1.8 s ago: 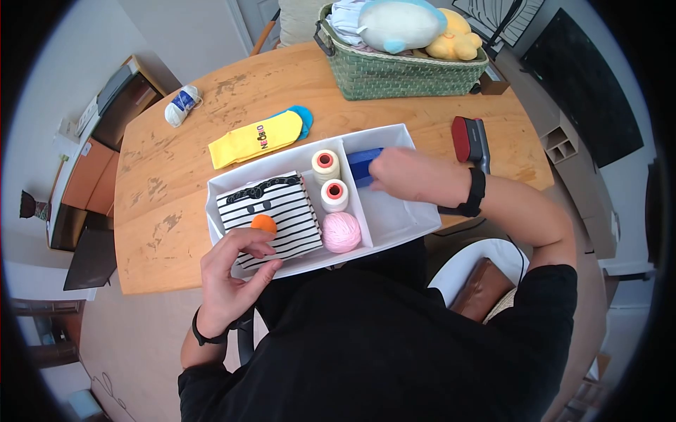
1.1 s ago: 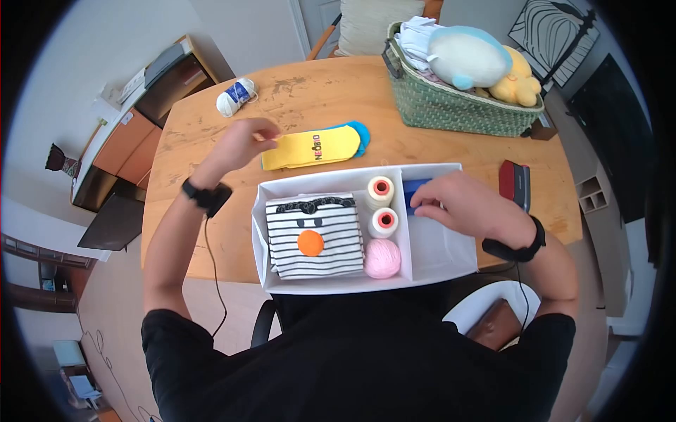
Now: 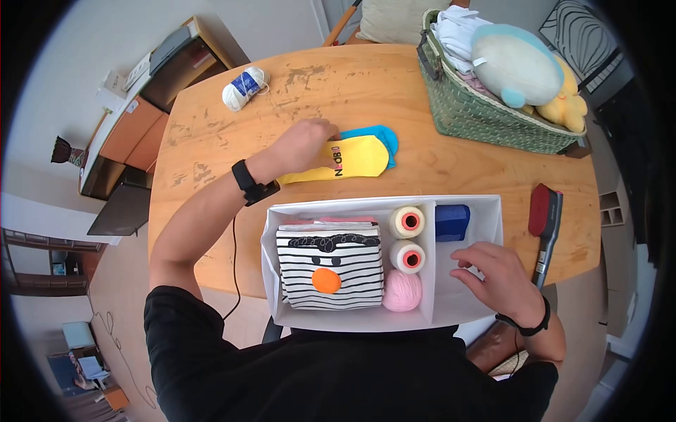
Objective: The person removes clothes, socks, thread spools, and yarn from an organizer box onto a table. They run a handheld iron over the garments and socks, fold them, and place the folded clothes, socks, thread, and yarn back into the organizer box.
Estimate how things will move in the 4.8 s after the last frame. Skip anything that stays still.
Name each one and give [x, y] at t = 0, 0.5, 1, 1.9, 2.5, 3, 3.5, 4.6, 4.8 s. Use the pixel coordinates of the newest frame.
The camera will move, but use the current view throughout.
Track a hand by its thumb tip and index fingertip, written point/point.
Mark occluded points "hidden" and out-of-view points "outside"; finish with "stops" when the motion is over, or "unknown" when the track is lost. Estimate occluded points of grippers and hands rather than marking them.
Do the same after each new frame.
yellow sock with lettering: [336, 159] [329, 160] [324, 162] [422, 333] [447, 329] [452, 296] [448, 313] [444, 308] [468, 281]
left hand: [332, 166]/[335, 140] [318, 167]/[332, 141] [329, 133]/[350, 72] [407, 363]/[392, 180] [439, 299]/[420, 170] [439, 313]/[444, 226] [412, 289]/[441, 301] [418, 307]/[427, 259] [418, 305]/[428, 256]
right hand: [457, 276]/[459, 259] [459, 275]/[462, 261] [464, 257]/[471, 226] [476, 283]/[454, 257] [511, 305]/[463, 257] [464, 290]/[450, 240] [456, 288]/[444, 253] [438, 325]/[455, 294] [464, 290]/[477, 261]

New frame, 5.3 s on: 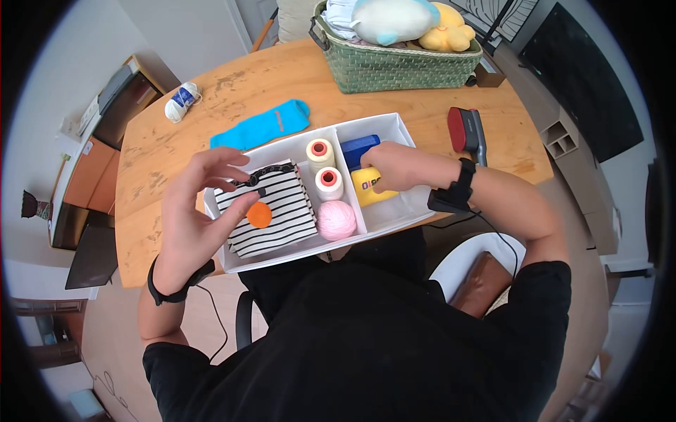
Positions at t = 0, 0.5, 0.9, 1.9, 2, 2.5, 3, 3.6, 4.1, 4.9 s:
turquoise sock: [261, 127] [261, 127] [261, 127] [260, 127] [260, 129] [258, 129] [260, 129] [218, 99] [252, 48] [280, 112]
left hand: [251, 198]/[239, 155] [233, 203]/[226, 172] [229, 195]/[222, 169] [223, 145]/[219, 131] [220, 145]/[216, 136] [218, 143]/[213, 138] [231, 148]/[229, 135] [210, 84]/[222, 83] [185, 5]/[243, 6] [249, 63]/[252, 43]
right hand: [379, 188]/[372, 171] [378, 192]/[380, 173] [379, 189]/[386, 165] [304, 114]/[311, 106] [308, 113]/[315, 105] [308, 106]/[312, 104] [297, 108]/[305, 103] [255, 73]/[251, 57] [236, 99]/[237, 63] [267, 122]/[257, 110]

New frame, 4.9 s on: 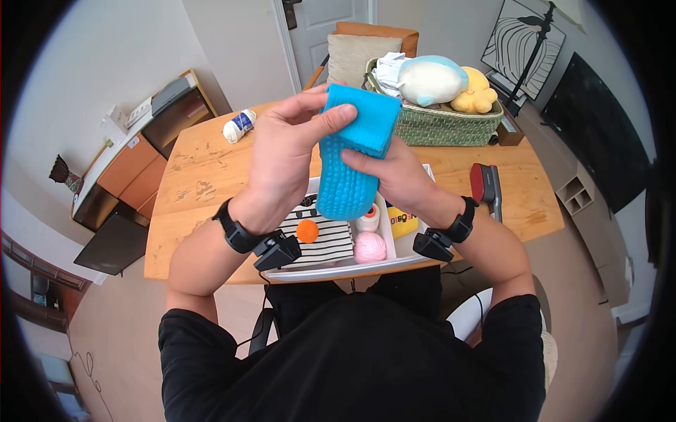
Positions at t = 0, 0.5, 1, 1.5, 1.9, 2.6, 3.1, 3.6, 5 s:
turquoise sock: [354, 146] [362, 153] [357, 161] [355, 165] [364, 180] [376, 159] [368, 166] [370, 167] [391, 199]
left hand: [350, 108]/[348, 95] [360, 140]/[360, 134] [357, 145]/[351, 135] [345, 157]/[348, 144] [343, 180]/[357, 173] [366, 196]/[367, 178] [360, 197]/[356, 179] [356, 192]/[350, 188] [348, 203]/[358, 191]
right hand: [343, 151]/[332, 142] [354, 153]/[345, 145] [358, 153]/[346, 148] [354, 170]/[344, 169] [368, 165]/[352, 161] [380, 152]/[367, 140] [390, 143]/[355, 134] [405, 136]/[360, 122] [392, 204]/[379, 190]

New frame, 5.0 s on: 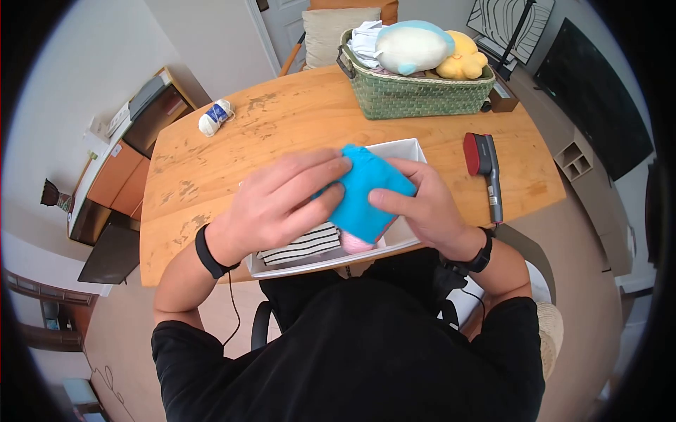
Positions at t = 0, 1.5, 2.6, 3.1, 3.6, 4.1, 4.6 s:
yellow sock with lettering: [371, 215] [371, 215] [371, 215] [389, 188] stops
turquoise sock: [365, 193] [397, 223] [397, 223] [397, 223] [396, 222] [397, 221] [398, 228]
left hand: [319, 198]/[326, 186] [304, 215]/[297, 185] [192, 211]/[215, 195] [216, 228]/[248, 214] [224, 230]/[258, 218] [228, 228]/[261, 215] [219, 128]/[202, 113]
right hand: [370, 196]/[356, 178] [409, 228]/[406, 206] [408, 216]/[395, 211] [405, 201]/[393, 191] [407, 202]/[391, 196] [401, 202]/[387, 195] [466, 205]/[475, 176]

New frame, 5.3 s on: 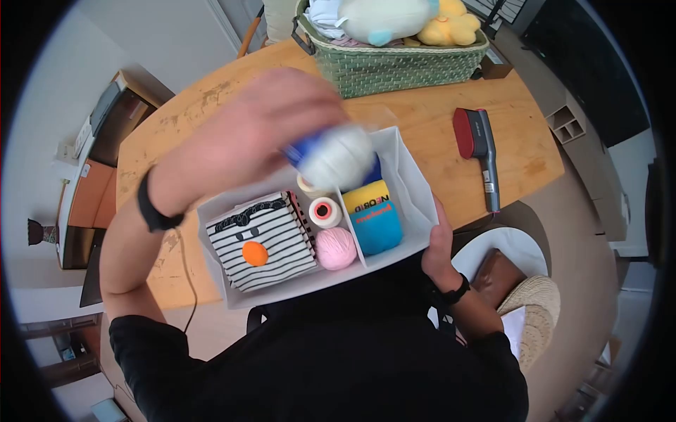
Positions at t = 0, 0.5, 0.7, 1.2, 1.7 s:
white yarn skein with blue label: [330, 154] [389, 221] [386, 216] [380, 212] [382, 213]
left hand: [299, 151]/[341, 115] [375, 213]/[397, 208] [370, 212]/[400, 204] [359, 230]/[392, 193] [356, 227]/[390, 193]

